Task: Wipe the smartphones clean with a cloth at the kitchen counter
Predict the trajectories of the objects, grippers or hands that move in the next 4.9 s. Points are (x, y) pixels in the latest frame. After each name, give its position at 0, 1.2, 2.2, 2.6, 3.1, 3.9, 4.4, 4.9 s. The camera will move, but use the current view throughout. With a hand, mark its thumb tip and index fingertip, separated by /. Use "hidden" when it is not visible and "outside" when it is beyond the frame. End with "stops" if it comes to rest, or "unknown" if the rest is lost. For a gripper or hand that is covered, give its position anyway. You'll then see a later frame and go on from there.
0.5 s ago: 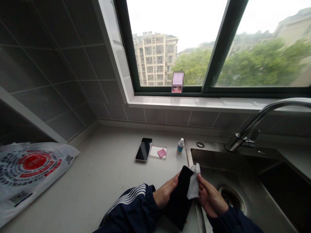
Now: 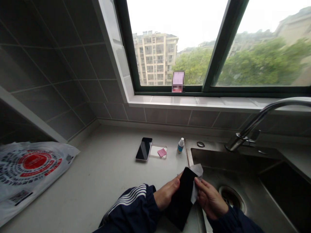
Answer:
white-backed smartphone: (182, 198) (182, 199) (182, 196) (180, 193) stops
light grey cleaning cloth: (197, 179) (197, 179) (198, 183) (198, 185) (198, 186) (198, 182) (198, 179) (199, 177)
left hand: (179, 179)/(188, 169) (181, 181)/(190, 170) (178, 176)/(187, 168) (174, 172)/(183, 168) (172, 169)/(182, 167) stops

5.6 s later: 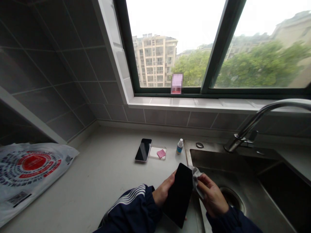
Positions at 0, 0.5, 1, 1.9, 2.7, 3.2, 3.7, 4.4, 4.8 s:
white-backed smartphone: (178, 195) (179, 198) (179, 198) (178, 196) (176, 184) (175, 194) (178, 188) (175, 187) (179, 189)
light grey cleaning cloth: (196, 179) (198, 183) (198, 186) (197, 186) (171, 197) (181, 184) (172, 192) (169, 195) (176, 190)
left hand: (174, 173)/(183, 169) (177, 178)/(187, 170) (177, 179)/(186, 169) (175, 175)/(184, 169) (164, 165)/(178, 164) (168, 170)/(184, 168) (165, 166)/(182, 169) (160, 165)/(184, 171) (165, 169)/(184, 171)
right hand: (195, 180)/(195, 175) (194, 181)/(192, 179) (192, 184)/(189, 181) (191, 184)/(188, 179) (177, 232)/(169, 196) (180, 203)/(180, 180) outside/(166, 198) outside/(162, 208) (174, 217)/(171, 190)

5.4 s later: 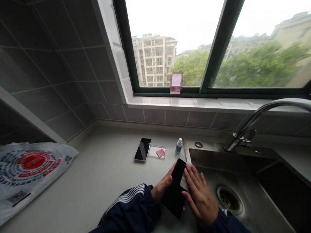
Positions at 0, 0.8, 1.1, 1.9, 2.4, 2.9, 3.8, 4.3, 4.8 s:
white-backed smartphone: (176, 188) (171, 178) (172, 180) (173, 183) (175, 188) (175, 183) (177, 200) (177, 195) (175, 190)
light grey cleaning cloth: (186, 179) (174, 184) (172, 188) (179, 182) (187, 174) (174, 187) (186, 178) (195, 190) (193, 185)
left hand: (172, 176)/(179, 162) (162, 163)/(172, 160) (158, 162)/(171, 160) (164, 166)/(175, 161) (172, 176)/(181, 166) (168, 169)/(177, 163) (178, 187)/(187, 174) (176, 183)/(186, 172) (173, 179)/(183, 167)
right hand: (186, 190)/(186, 171) (176, 222)/(169, 197) outside/(165, 201) (177, 208)/(173, 184) (183, 195)/(182, 174) (172, 226)/(167, 195) (193, 188)/(188, 172) (196, 178)/(193, 170) (195, 175)/(192, 172)

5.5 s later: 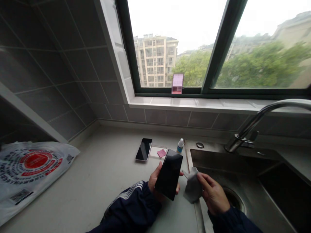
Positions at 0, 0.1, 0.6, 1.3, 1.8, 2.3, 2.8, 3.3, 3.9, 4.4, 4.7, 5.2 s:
white-backed smartphone: (169, 175) (168, 173) (164, 173) (168, 178) (179, 197) (178, 195) (176, 192) (176, 194) (173, 186) (175, 195) (177, 196) (176, 197)
light grey cleaning cloth: (192, 186) (192, 186) (197, 192) (199, 192) (204, 182) (187, 178) (188, 174) (182, 179) (174, 185) (182, 170) (183, 170) (181, 176)
left hand: (161, 161)/(181, 169) (161, 161)/(180, 168) (156, 161)/(176, 163) (161, 161)/(178, 166) (173, 173)/(193, 185) (173, 172)/(186, 178) (171, 170)/(186, 174) (172, 169)/(187, 172) (168, 165)/(186, 171) (172, 170)/(186, 168) (171, 170)/(185, 169) (172, 171)/(181, 170)
right hand: (198, 175)/(195, 174) (198, 176)/(195, 175) (195, 184)/(196, 187) (195, 185)/(201, 191) (208, 172)/(209, 176) (185, 197)/(182, 187) (187, 191)/(182, 174) (181, 208)/(176, 182) (182, 204)/(174, 190) (187, 191)/(185, 173) (187, 190)/(185, 171) (184, 197)/(178, 179)

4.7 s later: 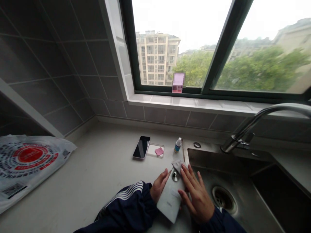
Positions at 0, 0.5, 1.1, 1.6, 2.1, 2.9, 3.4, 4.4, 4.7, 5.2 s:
white-backed smartphone: (172, 194) (171, 195) (172, 195) (172, 196) (171, 189) (172, 198) (171, 184) (173, 196) stops
light grey cleaning cloth: (179, 168) (177, 174) (177, 176) (177, 174) (168, 191) (175, 173) (162, 197) (180, 171) (179, 172) (177, 174)
left hand: (168, 168)/(182, 168) (169, 170)/(177, 169) (169, 168)/(179, 169) (168, 168)/(184, 172) (162, 163)/(182, 170) (167, 168)/(187, 174) (157, 162)/(178, 167) (166, 168)/(184, 169) stops
right hand: (182, 188)/(182, 170) (179, 195)/(174, 177) (178, 197)/(173, 180) (178, 192)/(172, 176) (170, 216)/(164, 197) (180, 193)/(175, 177) (167, 227)/(162, 205) (182, 189)/(181, 171) (182, 190)/(179, 174) (180, 193)/(175, 177)

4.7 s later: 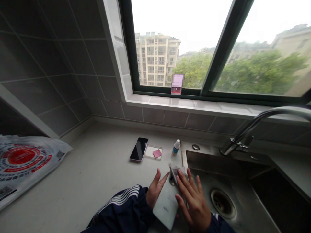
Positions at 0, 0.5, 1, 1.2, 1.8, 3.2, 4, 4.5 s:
white-backed smartphone: (170, 199) (169, 199) (169, 200) (168, 200) (168, 200) (165, 185) (168, 198) (168, 190)
light grey cleaning cloth: (177, 175) (175, 178) (177, 172) (174, 176) (173, 179) (161, 198) (172, 177) (178, 175)
left hand: (161, 168)/(180, 170) (163, 169)/(180, 171) (164, 172)/(179, 170) (164, 172)/(180, 174) (165, 172)/(183, 177) (152, 163)/(171, 164) (162, 172)/(181, 174) (160, 167)/(172, 164)
right hand: (180, 195)/(177, 177) (177, 198)/(173, 181) (180, 194)/(178, 177) (176, 200)/(172, 182) (174, 203)/(170, 183) outside/(155, 210) (171, 202)/(170, 181) (179, 194)/(175, 177)

